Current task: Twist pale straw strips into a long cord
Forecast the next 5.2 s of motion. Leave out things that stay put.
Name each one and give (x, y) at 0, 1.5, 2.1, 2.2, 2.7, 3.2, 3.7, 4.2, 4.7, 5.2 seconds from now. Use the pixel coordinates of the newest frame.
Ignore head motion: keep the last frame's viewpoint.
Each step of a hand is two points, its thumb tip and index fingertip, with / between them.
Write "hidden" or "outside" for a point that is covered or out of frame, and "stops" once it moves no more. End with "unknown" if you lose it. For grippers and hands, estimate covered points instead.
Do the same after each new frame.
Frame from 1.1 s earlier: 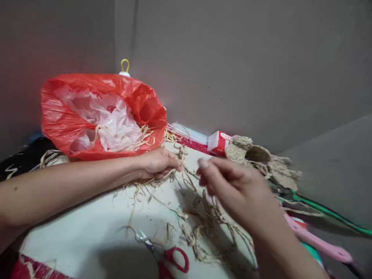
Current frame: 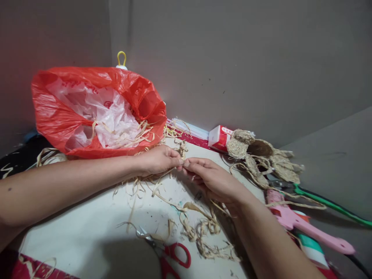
left hand: (185, 162)/(181, 170) (180, 175)/(185, 176) (180, 165)/(176, 170) (179, 165)/(176, 171) (178, 165)/(174, 173) (184, 169)/(180, 174) (183, 166)/(177, 171) (185, 165)/(174, 166) (184, 160)/(179, 164) (185, 166)/(184, 173)
right hand: (180, 166)/(183, 173) (176, 163)/(188, 171) (180, 170)/(189, 174) (179, 171)/(189, 176) (178, 169)/(180, 176) (178, 173)/(181, 179) (184, 172)/(190, 183) (180, 176)/(178, 185) (174, 246)/(190, 254) (177, 157)/(184, 172)

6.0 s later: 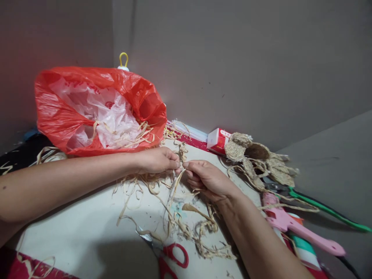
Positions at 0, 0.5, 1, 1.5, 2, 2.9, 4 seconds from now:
twisted pale straw cord: (182, 166) (197, 161) (196, 158) (194, 159) (194, 160) (192, 161) (189, 160)
tangle of loose straw strips: (141, 184) (141, 184) (148, 143) (133, 129) (134, 150) (125, 161) (135, 164)
left hand: (183, 167)/(178, 172) (156, 143)/(151, 151) (143, 161)/(147, 161) (131, 136)/(132, 139) (136, 114)/(130, 119) (140, 139)/(139, 136) (129, 53)/(124, 51)
right hand: (182, 163)/(193, 177) (200, 153)/(206, 166) (200, 152)/(206, 165) (199, 152)/(203, 165) (200, 153)/(203, 166) (194, 155)/(201, 168) (192, 155)/(198, 168)

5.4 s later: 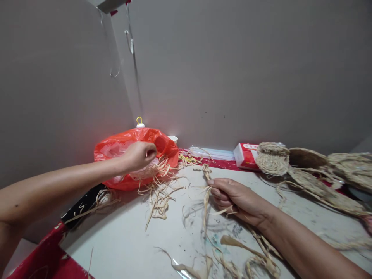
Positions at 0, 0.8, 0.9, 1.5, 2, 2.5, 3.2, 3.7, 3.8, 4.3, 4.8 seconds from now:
tangle of loose straw strips: (158, 193) (158, 193) (158, 193) (159, 195) (158, 188) (155, 182) (151, 188) (155, 194) (154, 194) (152, 192) (153, 197)
left hand: (154, 154)/(154, 158) (159, 146)/(156, 148) (160, 153)/(157, 154) (152, 200)/(153, 208) (160, 159)/(161, 154) (162, 156)/(161, 160) (143, 137)/(141, 141) (154, 165)/(156, 165) (155, 172)/(155, 172) (151, 146)/(150, 148) (149, 159)/(147, 161)

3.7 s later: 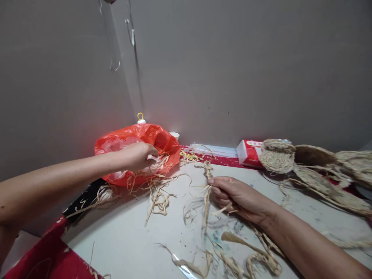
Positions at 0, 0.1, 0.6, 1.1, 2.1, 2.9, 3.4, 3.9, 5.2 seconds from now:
long pale straw strip: hidden hidden hidden (138, 162) (144, 141) (138, 150) hidden hidden (201, 242)
left hand: (154, 161)/(156, 161) (156, 168)/(155, 168) (152, 141)/(150, 144) (149, 155)/(148, 157) (145, 117)/(151, 121) (152, 137)/(155, 140) unknown

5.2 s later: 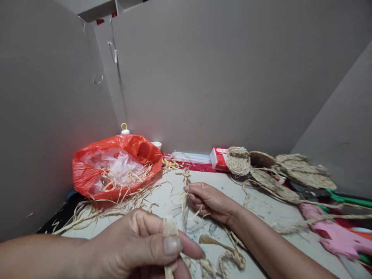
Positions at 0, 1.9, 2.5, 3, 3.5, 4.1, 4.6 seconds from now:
long pale straw strip: (170, 248) hidden (157, 271) (126, 242) (181, 218) (181, 215) (179, 222)
left hand: (179, 242)/(201, 261) (151, 278)/outside (145, 267)/(135, 254) (138, 236)/(134, 233) (181, 194)/(177, 194) (183, 196)/(180, 195) (179, 194)/(183, 205)
right hand: (183, 188)/(197, 199) (183, 189)/(197, 199) (182, 190)/(196, 200) (183, 189)/(196, 200) (184, 190)/(196, 201) (185, 192)/(196, 203) (184, 193)/(192, 205)

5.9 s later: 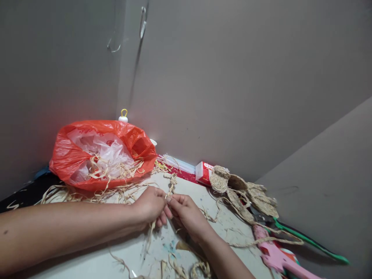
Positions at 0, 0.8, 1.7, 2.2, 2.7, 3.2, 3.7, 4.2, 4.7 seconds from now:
left hand: (168, 203)/(172, 207) (171, 209)/(172, 211) (170, 203)/(166, 209) (172, 205)/(169, 211) (170, 204)/(166, 209) (174, 202)/(163, 209) (174, 203)/(169, 211) (173, 205)/(169, 214) (170, 205)/(165, 211)
right hand: (164, 195)/(171, 213) (165, 196)/(171, 208) (168, 204)/(171, 213) (166, 207)/(171, 216) (171, 210)/(170, 223) (169, 214)/(168, 223) (167, 228)/(173, 244) (164, 196)/(167, 212) (169, 202)/(179, 213)

